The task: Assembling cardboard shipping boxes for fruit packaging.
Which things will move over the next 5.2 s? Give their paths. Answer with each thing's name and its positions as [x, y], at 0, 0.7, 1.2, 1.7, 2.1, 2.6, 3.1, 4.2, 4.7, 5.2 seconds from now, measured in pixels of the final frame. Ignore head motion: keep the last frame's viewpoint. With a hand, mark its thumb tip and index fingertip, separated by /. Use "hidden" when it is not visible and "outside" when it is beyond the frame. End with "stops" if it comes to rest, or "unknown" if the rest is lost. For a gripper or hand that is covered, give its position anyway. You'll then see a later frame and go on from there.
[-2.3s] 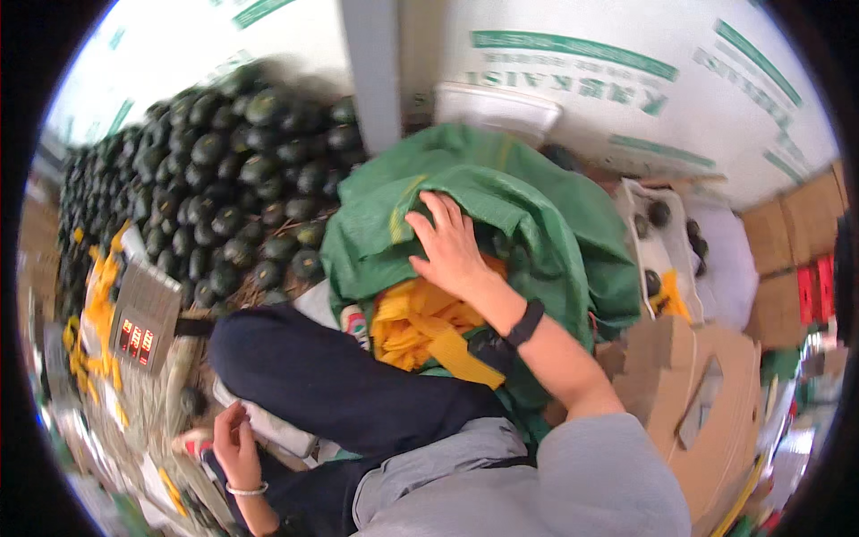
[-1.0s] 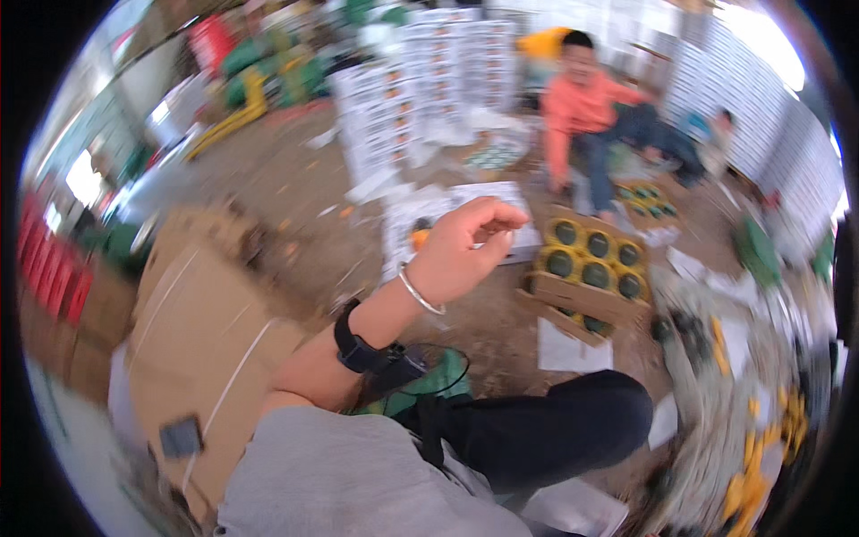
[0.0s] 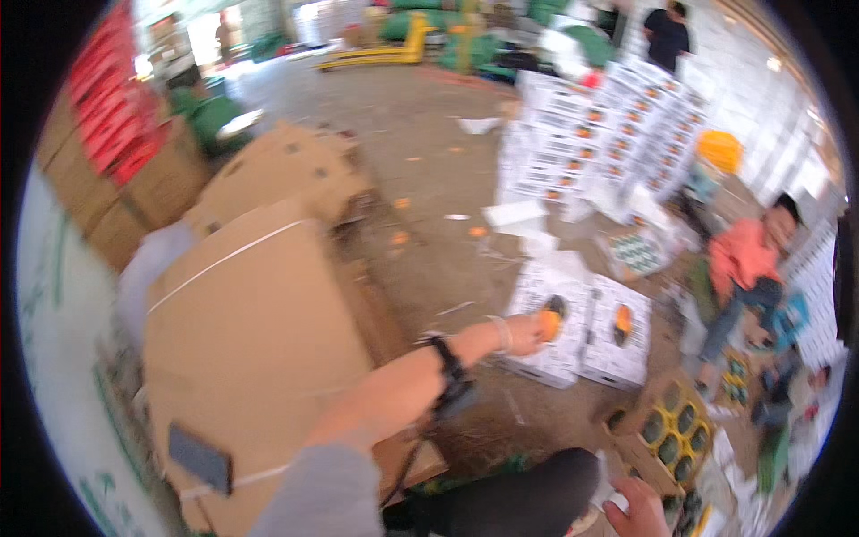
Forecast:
bundle of flat cardboard box blanks: [268, 172] [268, 172] [268, 172] [268, 172] [268, 172] [268, 172] [268, 172] [255, 222] [248, 233] [274, 180]
white plastic strap: hidden hidden hidden hidden hidden [290, 176] [290, 176] [280, 199] hidden hidden
left hand: [540, 344]/[538, 339] [539, 464]/[563, 428] [583, 508]/[583, 481] [417, 460]/[419, 472] [346, 520]/[353, 519] outside [221, 239]/[223, 254] [298, 212]/[293, 222] [256, 223]/[255, 226] [208, 152]/[211, 171]
right hand: [605, 506]/[614, 476] outside/[585, 528] outside [766, 432]/[752, 412] [769, 305]/[741, 281] [612, 189]/[588, 190] [567, 121]/[552, 123] [563, 108]/[567, 127] [486, 124]/[490, 134] [413, 74]/[416, 82]

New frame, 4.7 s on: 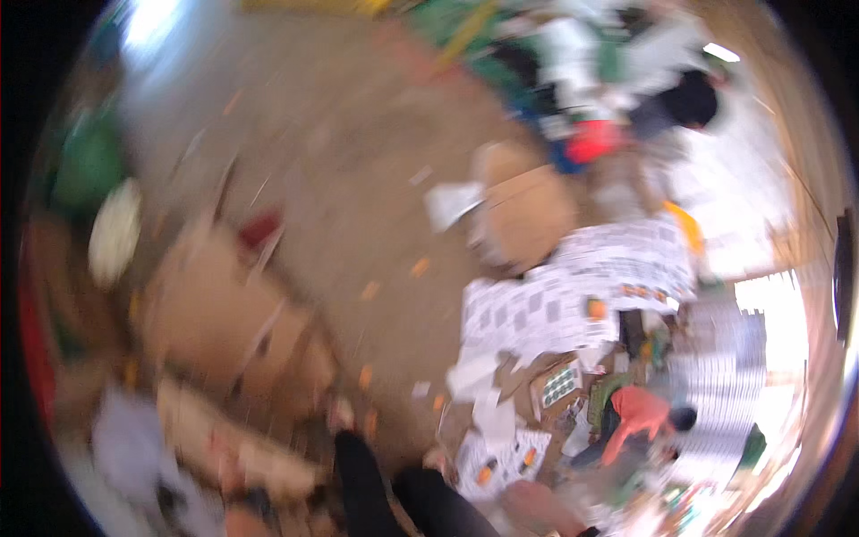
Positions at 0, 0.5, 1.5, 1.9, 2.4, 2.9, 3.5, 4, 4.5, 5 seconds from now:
bundle of flat cardboard box blanks: [235, 446] [280, 467] [477, 508] [445, 460] [425, 436] [452, 425] [410, 413] [447, 429] [441, 423] [448, 428]
white plastic strap: hidden hidden hidden hidden [427, 484] [469, 445] [448, 423] [480, 433] [471, 418] [484, 444]
left hand: [227, 417]/[226, 416] [180, 468]/[183, 457] [492, 528]/[483, 506] [458, 501]/[453, 490] [418, 470]/[411, 466] [475, 434]/[488, 420] [403, 403]/[352, 358] [452, 437]/[422, 395] [445, 427]/[411, 390] [446, 421]/[421, 389]
right hand: [507, 500]/[506, 488] [473, 474]/[468, 456] [559, 531]/[559, 515] outside/[443, 535] [418, 498]/[413, 492] [440, 460]/[438, 464] [425, 466]/[421, 465] [449, 472]/[440, 475] [441, 465]/[427, 470] [457, 485]/[454, 480]

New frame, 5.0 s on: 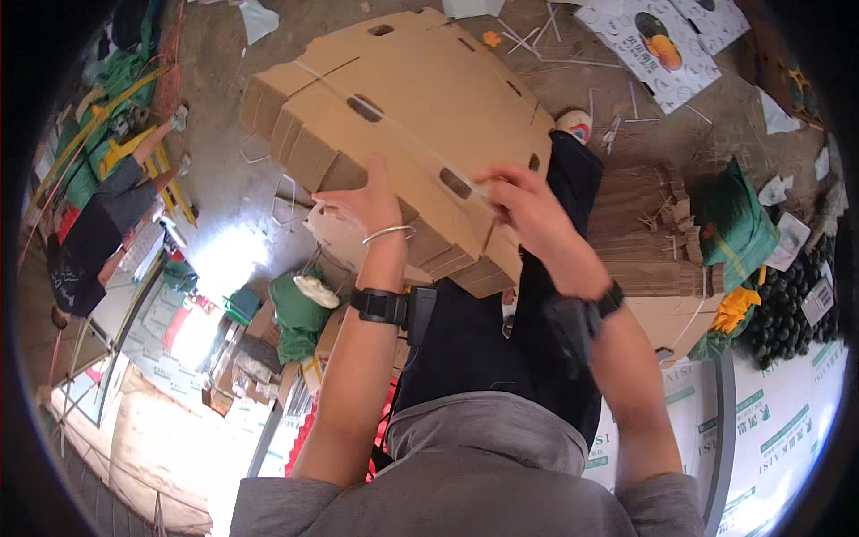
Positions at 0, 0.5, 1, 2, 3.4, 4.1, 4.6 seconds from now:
bundle of flat cardboard box blanks: [403, 141] [410, 136] [407, 142] [396, 146] [394, 128] stops
white plastic strap: [403, 134] [410, 102] [388, 136] [544, 225] hidden hidden hidden
left hand: [378, 153]/[316, 193] [402, 136]/[330, 176] [376, 144]/[311, 188] [355, 201]/[303, 208] [406, 213]/[327, 228] [403, 200]/[323, 216] [392, 200]/[317, 220]
right hand: [489, 185]/[478, 180] [492, 199]/[503, 185] [460, 193]/[474, 186] [537, 81]/[544, 81] [523, 95]/[532, 97] [540, 125]/[541, 119] [520, 123]/[521, 118]

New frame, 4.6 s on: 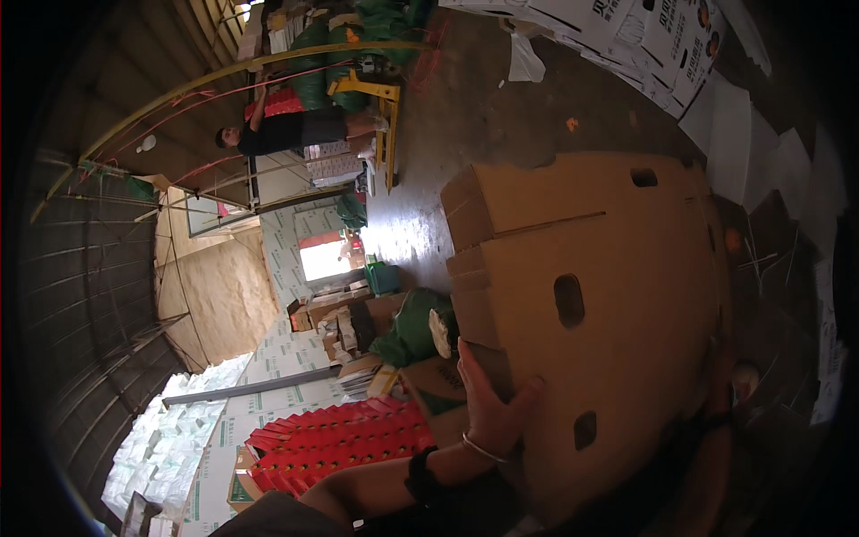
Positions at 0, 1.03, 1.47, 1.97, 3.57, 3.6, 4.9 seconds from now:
bundle of flat cardboard box blanks: [597, 315] [580, 349] [590, 345] [617, 319] [411, 529] outside hidden
white plastic strap: hidden [666, 498] [671, 494] [756, 458] outside outside hidden
left hand: [536, 380]/[466, 336] [557, 351]/[481, 316] [614, 343]/[531, 311] [623, 348]/[574, 310] [361, 483]/[468, 453] [353, 489]/[459, 465] unknown
right hand: [711, 337]/[716, 332] outside unknown

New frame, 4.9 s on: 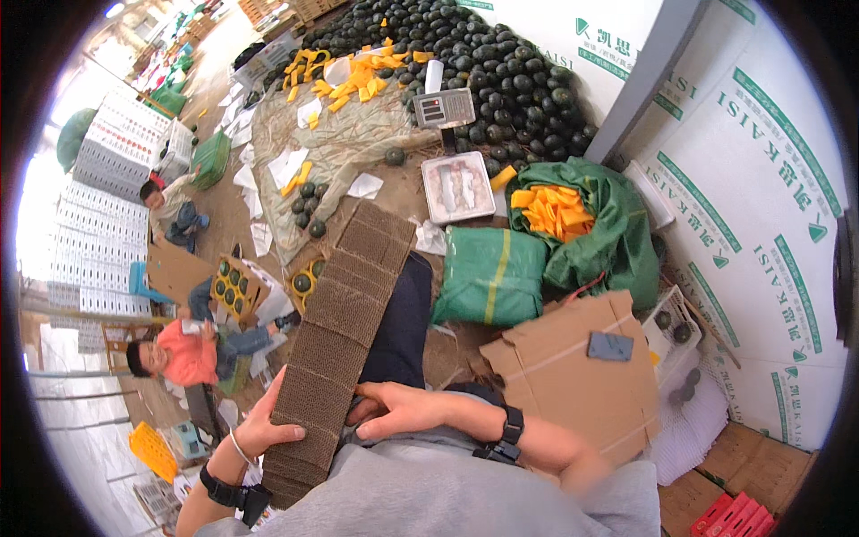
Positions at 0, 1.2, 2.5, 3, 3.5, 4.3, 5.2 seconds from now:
bundle of flat cardboard box blanks: [336, 352] [381, 109] [425, 121] [410, 154] stops
brown folding cardboard box: hidden hidden [462, 144] [468, 135] [468, 131] [487, 140] [486, 205]
left hand: [303, 433]/[292, 362] [328, 153]/[337, 119] [398, 166]/[377, 152] [446, 178]/[443, 154] [405, 157]/[400, 160] [448, 195]/[454, 186] [383, 160]/[397, 157]
right hand: [361, 431]/[339, 392] [414, 142]/[394, 160] [556, 144]/[558, 138] [510, 156]/[503, 136] [559, 138]/[561, 140] [522, 174]/[508, 171] [525, 124]/[514, 131]

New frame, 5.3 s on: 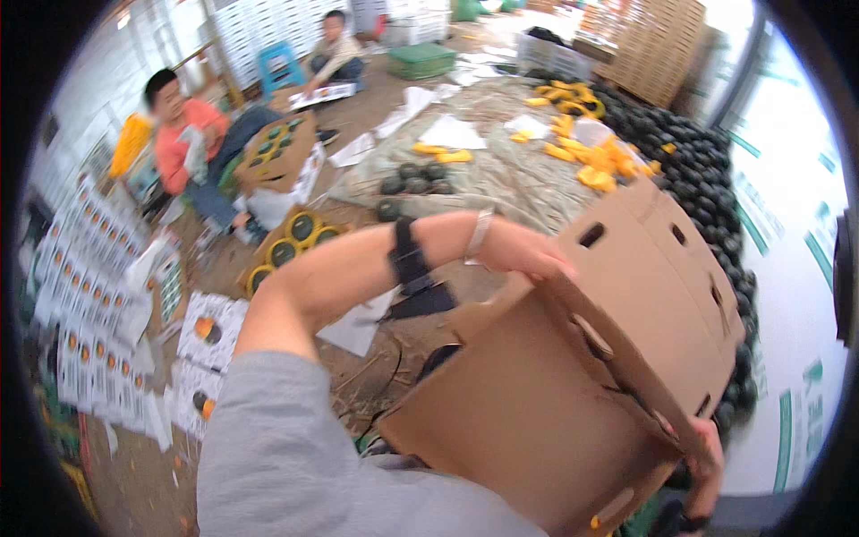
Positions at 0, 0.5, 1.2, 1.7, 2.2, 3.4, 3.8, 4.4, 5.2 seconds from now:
brown folding cardboard box: [544, 409] [668, 274] [630, 171] stops
brown folding cardboard box: [644, 295] [644, 295] [597, 314] [618, 287] [622, 280] [591, 368] [648, 364] [752, 356] hidden
brown folding cardboard box: hidden hidden hidden hidden hidden hidden hidden [592, 358] [548, 344]
left hand: [569, 281]/[569, 297] [562, 167]/[550, 119] [545, 328]/[563, 257] [615, 362]/[641, 322] [613, 370]/[637, 327] [447, 385]/[484, 384] [541, 383]/[571, 349] [574, 256]/[575, 225] [539, 275]/[533, 281]
right hand: [681, 441]/[668, 426] [727, 334]/[731, 316] [665, 463]/[684, 448] [670, 443]/[692, 420] [672, 428]/[695, 403] [616, 525]/[631, 504] [636, 472]/[661, 450] [686, 443]/[695, 429] [661, 393]/[680, 367]

